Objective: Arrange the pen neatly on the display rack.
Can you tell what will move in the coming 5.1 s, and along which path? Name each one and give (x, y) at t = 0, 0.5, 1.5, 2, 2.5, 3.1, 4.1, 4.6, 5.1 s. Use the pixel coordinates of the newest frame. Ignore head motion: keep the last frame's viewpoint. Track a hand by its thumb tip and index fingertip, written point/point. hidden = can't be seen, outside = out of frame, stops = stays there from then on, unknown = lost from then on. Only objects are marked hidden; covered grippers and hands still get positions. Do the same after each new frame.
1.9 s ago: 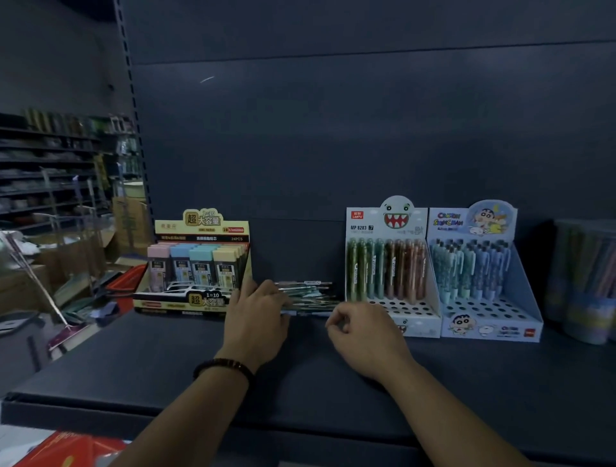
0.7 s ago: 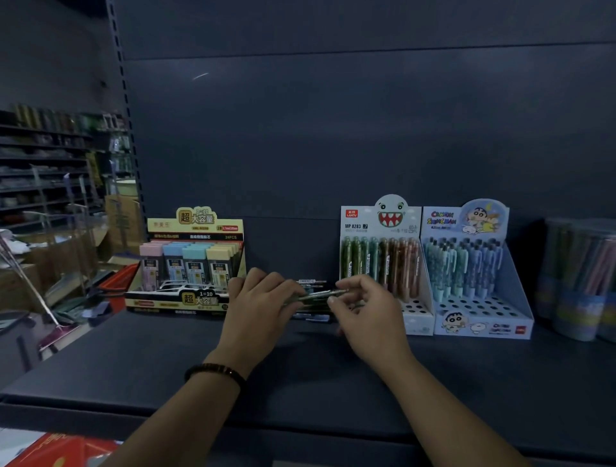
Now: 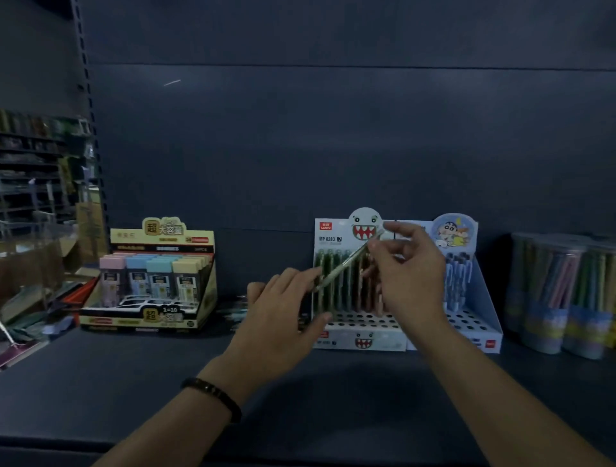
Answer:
olive green pen: (346, 263) (349, 274) (326, 281) (322, 289) stops
brown pen: hidden hidden hidden hidden hidden (286, 289) (380, 275) (366, 285) (361, 287)
left hand: (327, 312)/(321, 272) (327, 333)/(339, 324) (311, 332)/(309, 318) (266, 314)/(283, 299) (262, 328)/(273, 313) (268, 305)/(279, 295) (337, 337)/(344, 327) (335, 344)/(347, 328) (333, 343)/(346, 326)
right hand: (373, 240)/(382, 228) (360, 246)/(360, 234) (333, 258)/(332, 246) (332, 276)/(323, 262) (340, 283)/(333, 274) (339, 282)/(337, 276) (393, 241)/(399, 236) (369, 257)/(371, 254) (377, 269)/(360, 250)

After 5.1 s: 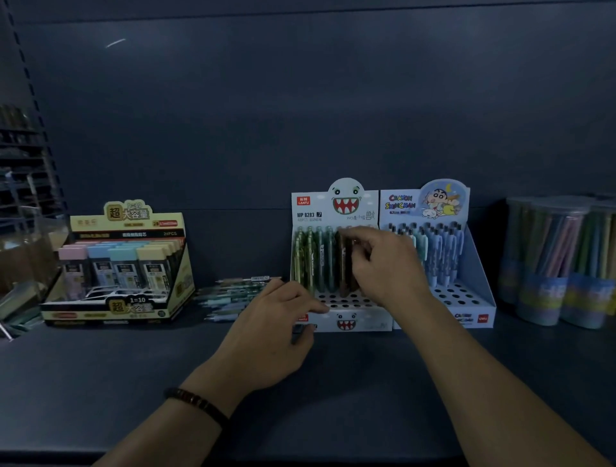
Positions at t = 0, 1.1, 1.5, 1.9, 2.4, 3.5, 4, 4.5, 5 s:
blue cartoon pen: hidden (257, 322) (267, 289) (276, 279) (404, 233) (470, 255) (466, 257) (462, 259) (462, 259)
left hand: (312, 325)/(326, 307) (250, 314)/(256, 313) (249, 293)/(259, 291) (262, 290)/(267, 285) (388, 266)/(386, 248) (428, 315)/(436, 304) (428, 315)/(437, 296) (343, 304)/(352, 291) (226, 308)/(231, 281)
right hand: (358, 244)/(340, 224) (316, 271)/(306, 275) (285, 288)/(292, 275) (296, 264)/(300, 250) (418, 210)/(418, 195) (481, 232)/(476, 224) (473, 245)/(471, 239) (387, 272)/(387, 279) (277, 302)/(277, 305)

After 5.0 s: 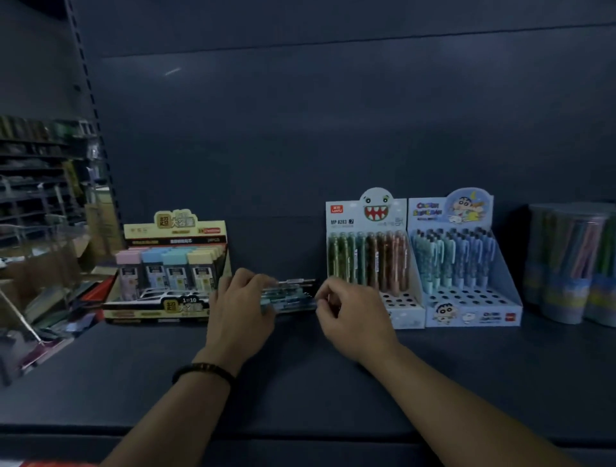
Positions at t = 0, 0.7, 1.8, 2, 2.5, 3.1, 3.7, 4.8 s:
mint cartoon pen: hidden (282, 304) (396, 268) (454, 261) (459, 251) (454, 255) (445, 265) (449, 264)
left hand: (269, 307)/(273, 283) (257, 309)/(262, 299) (376, 303)/(378, 291) (422, 301)/(425, 296) (442, 311)/(440, 295) (425, 314)/(436, 295) (415, 316)/(436, 298) (272, 313)/(272, 286)
right hand: (320, 301)/(320, 304) (331, 301)/(328, 306) (405, 257)/(403, 255) (470, 243)/(468, 244) (467, 235)/(470, 239) (459, 242)/(460, 242) (446, 256)/(451, 258) (320, 289)/(322, 297)

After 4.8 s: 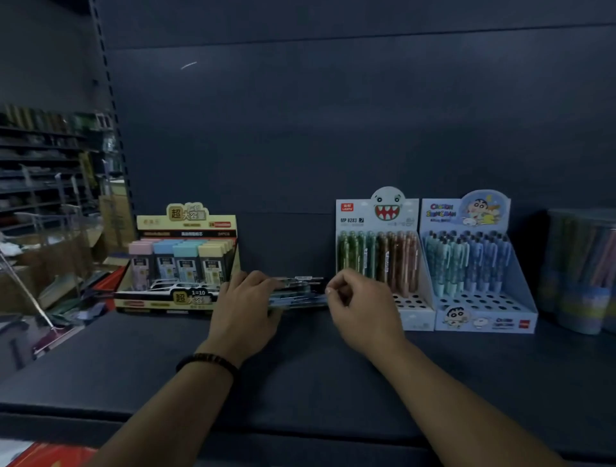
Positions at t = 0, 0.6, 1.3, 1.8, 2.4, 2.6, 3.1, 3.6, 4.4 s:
translucent teal pen: hidden (295, 304) (319, 287) (417, 265) (387, 243) (382, 248) (369, 264) stops
left hand: (280, 309)/(281, 282) (267, 302)/(274, 294) (307, 297)/(306, 287) (401, 293)/(398, 285) (358, 294)/(349, 297) (365, 308)/(359, 309) (363, 311)/(360, 309) (298, 280)/(309, 271) (291, 306)/(299, 308)
right hand: (329, 288)/(331, 295) (332, 297)/(333, 304) (336, 277)/(337, 275) (430, 248)/(435, 239) (396, 213)/(401, 202) (389, 218)/(389, 207) (366, 240)/(368, 232) (381, 254)/(366, 228) (370, 264)/(365, 267)

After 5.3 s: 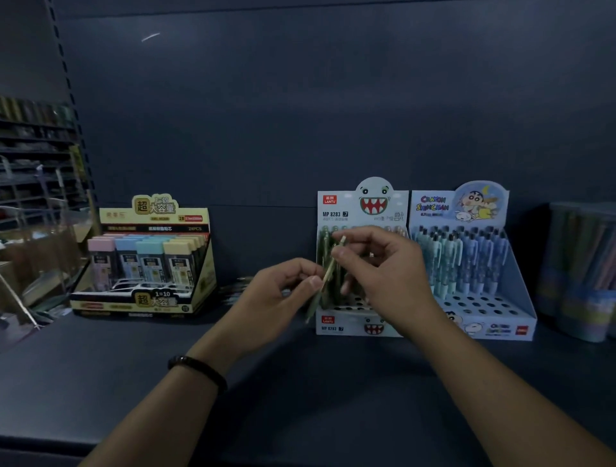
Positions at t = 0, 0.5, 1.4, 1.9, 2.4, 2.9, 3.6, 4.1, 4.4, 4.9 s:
olive green pen: (325, 279) (354, 259) (337, 274) stops
pinkish brown pen: hidden hidden hidden hidden hidden (291, 271) (378, 250) (388, 259) (383, 264) (380, 267)
left hand: (315, 281)/(325, 284) (324, 318)/(325, 312) (317, 313)/(322, 310) (265, 297)/(270, 271) (262, 295)/(268, 286) (291, 263)/(297, 244) (348, 309)/(346, 300) (338, 319)/(354, 315) (337, 319)/(353, 317) (332, 318)/(350, 314)
right hand: (339, 250)/(337, 236) (366, 228)/(371, 214) (351, 256)/(333, 235) (355, 251)/(349, 233) (353, 255)/(347, 245) (346, 251)/(346, 242) (396, 205)/(401, 196) (389, 222)/(391, 213) (381, 232)/(383, 224) (393, 248)/(377, 229)

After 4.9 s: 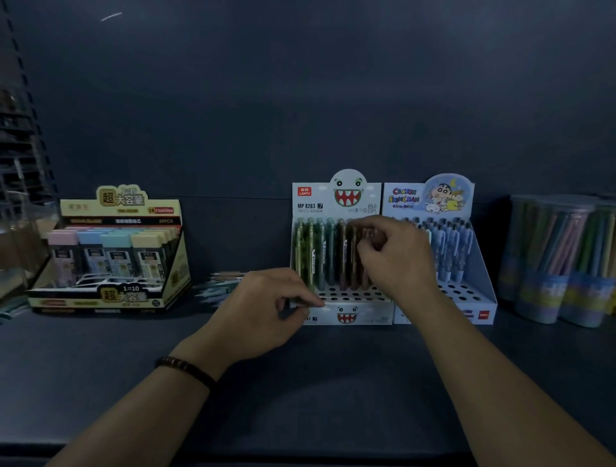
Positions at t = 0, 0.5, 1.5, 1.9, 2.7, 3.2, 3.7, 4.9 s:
blue cartoon pen: hidden hidden (273, 260) (320, 237) (472, 243) (461, 249) (451, 253) (438, 257)
left hand: (306, 308)/(323, 303) (245, 294)/(251, 273) (269, 268)/(270, 269) (302, 264)/(302, 254) (462, 315)/(462, 292) (458, 314)/(458, 297) (456, 314)/(455, 300) (234, 296)/(235, 295)
right hand: (366, 238)/(351, 220) (309, 270)/(303, 263) (305, 264)/(305, 261) (321, 225)/(333, 206) (472, 221)/(482, 203) (456, 227)/(463, 207) (451, 241)/(449, 225) (282, 288)/(285, 298)

